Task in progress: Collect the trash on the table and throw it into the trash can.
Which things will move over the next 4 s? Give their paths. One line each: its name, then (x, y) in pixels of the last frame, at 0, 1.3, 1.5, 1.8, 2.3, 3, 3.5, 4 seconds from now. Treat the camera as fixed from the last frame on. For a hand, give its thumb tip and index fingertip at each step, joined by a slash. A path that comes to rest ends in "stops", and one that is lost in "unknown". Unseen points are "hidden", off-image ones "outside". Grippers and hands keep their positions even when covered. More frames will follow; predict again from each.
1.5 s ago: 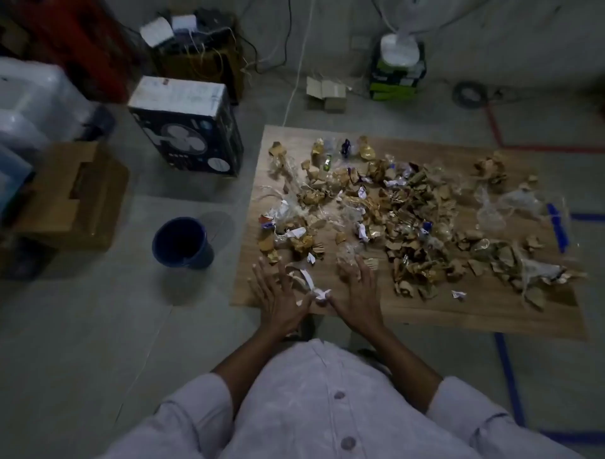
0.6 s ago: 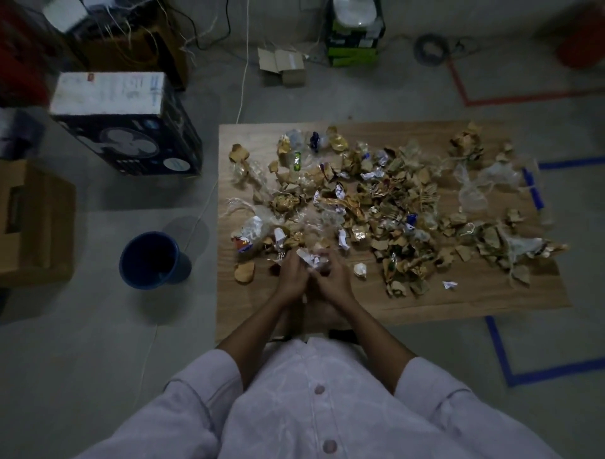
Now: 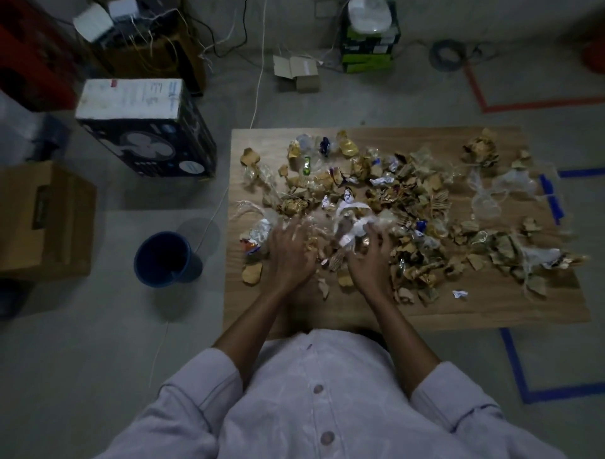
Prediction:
pile of cardboard, paper and plastic scraps: (369, 213) (371, 209) (376, 204) (379, 206) (383, 211) (383, 209) (391, 200) (384, 197)
left hand: (314, 251)/(306, 223) (285, 262)/(275, 254) (277, 274)/(265, 255) (283, 289)/(281, 265) (342, 245)/(341, 240) (339, 239)/(328, 221) (384, 221)/(376, 201) (346, 210)/(354, 198)
right hand: (347, 250)/(363, 226) (337, 246)/(350, 230) (356, 225)/(372, 196) (343, 240)/(367, 201) (318, 299)/(330, 270) (345, 251)/(347, 227) (381, 222)/(388, 201) (355, 216)/(378, 192)

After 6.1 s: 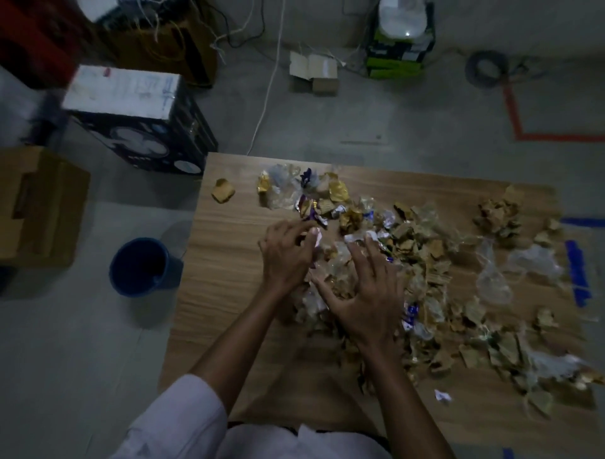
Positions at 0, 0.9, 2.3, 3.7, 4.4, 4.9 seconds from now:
pile of cardboard, paper and plastic scraps: (388, 274) (384, 285) (401, 301) (369, 279) (369, 285) (385, 304)
left hand: (312, 229)/(307, 220) (327, 275)/(321, 268) (390, 311)/(392, 260) (281, 233)/(280, 218) (373, 180)/(369, 176) (413, 218)/(396, 211)
right hand: (320, 273)/(354, 238) (320, 236)/(340, 219) (422, 318)/(422, 283) (293, 239)/(295, 234) (390, 186)/(394, 182) (407, 229)/(400, 212)

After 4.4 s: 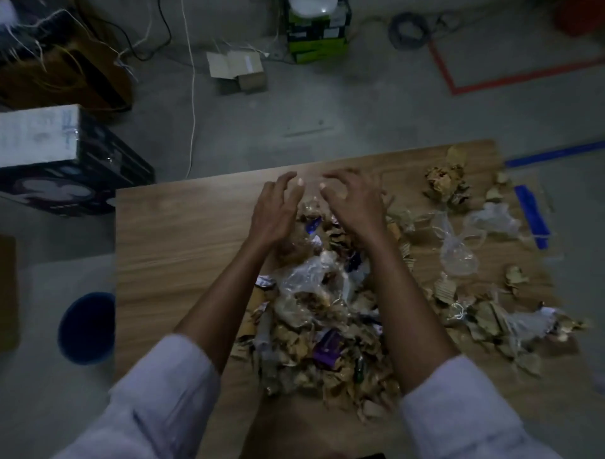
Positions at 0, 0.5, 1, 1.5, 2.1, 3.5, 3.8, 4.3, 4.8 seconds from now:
pile of cardboard, paper and plastic scraps: (326, 298) (350, 312) (357, 328) (357, 362) (345, 334) (404, 347) (371, 333) (347, 322) (350, 333)
left hand: (301, 181)/(299, 175) (356, 211)/(340, 206) (358, 291)/(340, 259) (394, 350)/(375, 298) outside/(457, 435) (463, 360)/(452, 301) (396, 388)/(397, 325) (424, 436)/(435, 389) (398, 410)/(423, 372)
right hand: (321, 184)/(326, 176) (354, 223)/(342, 207) (355, 290)/(345, 265) (376, 338)/(380, 301) (462, 424)/(462, 394) (457, 346)/(455, 290) (437, 347)/(431, 307) (460, 394)/(461, 376) (417, 392)/(404, 361)

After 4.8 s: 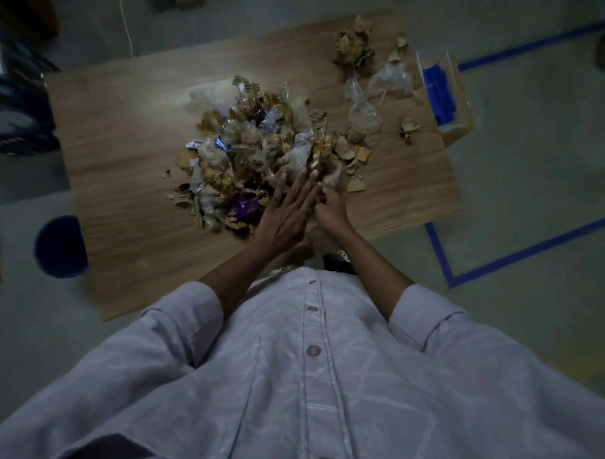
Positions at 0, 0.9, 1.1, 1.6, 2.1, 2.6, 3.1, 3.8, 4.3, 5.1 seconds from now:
pile of cardboard, paper and plastic scraps: (260, 159) (260, 154) (269, 154) (275, 146) (288, 136) (294, 128) (283, 127) (298, 127) (293, 135) (264, 146)
left hand: (302, 213)/(315, 178) (349, 179)/(347, 162) (380, 159)/(388, 141) (363, 155)/(347, 137) (391, 114)/(381, 93) (370, 109)/(358, 88) (357, 74)/(338, 33) (329, 113)/(309, 95) (331, 126)/(317, 103) (324, 170)/(327, 152)
right hand: (318, 204)/(309, 186) (388, 179)/(385, 175) (402, 152)/(396, 146) (378, 146)/(383, 125) (400, 80)/(409, 61) (397, 77)/(396, 59) (356, 45)/(351, 40) (327, 76)/(306, 81) (385, 74)/(362, 79) (353, 126)/(351, 116)

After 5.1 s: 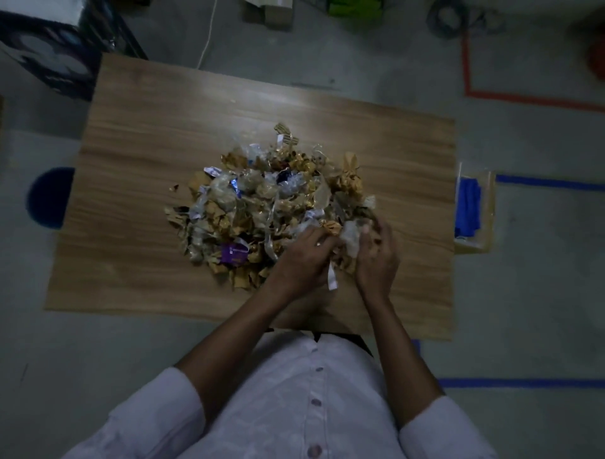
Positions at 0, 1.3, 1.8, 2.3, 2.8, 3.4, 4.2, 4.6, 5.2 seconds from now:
left hand: (322, 258)/(333, 241) (235, 173)/(231, 152) (198, 205)/(182, 193) (251, 238)/(241, 204) (268, 250)/(266, 217) (259, 288)/(259, 253) (274, 286)/(274, 251) (286, 265)/(279, 233) (174, 212)/(156, 205)
right hand: (368, 227)/(371, 215) (238, 183)/(239, 155) (221, 213)/(217, 192) (263, 231)/(274, 206) (277, 244)/(288, 221) (269, 290)/(277, 262) (306, 258)/(322, 237) (303, 245)/(320, 219) (190, 232)/(230, 184)

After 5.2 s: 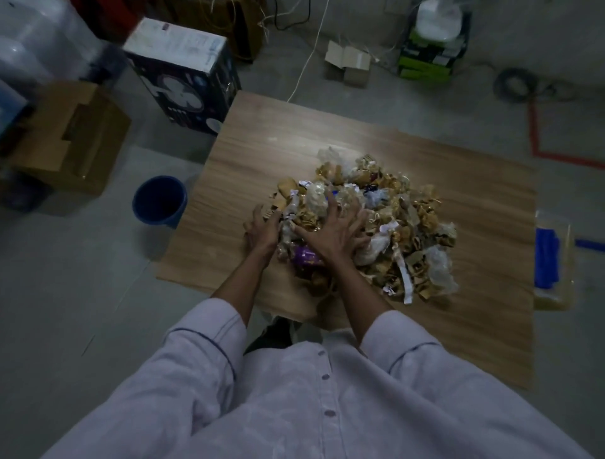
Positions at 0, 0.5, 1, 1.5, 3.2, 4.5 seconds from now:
pile of cardboard, paper and plastic scraps: (364, 227) (375, 235) (367, 235) (368, 229) (359, 225) (359, 225)
handful of crumpled paper and wrappers: hidden (309, 224) (306, 219) (328, 221) (373, 209) (32, 200)
left hand: (279, 211)/(262, 205) (302, 207)/(298, 204) (290, 206)/(290, 200) (320, 177)/(347, 198) (381, 203)/(392, 216) (12, 198)/(38, 196)
right hand: (292, 228)/(329, 194) (301, 217)/(303, 194) (311, 206)/(332, 192) (334, 203)/(362, 200) (379, 191)/(373, 193) (21, 189)/(40, 183)

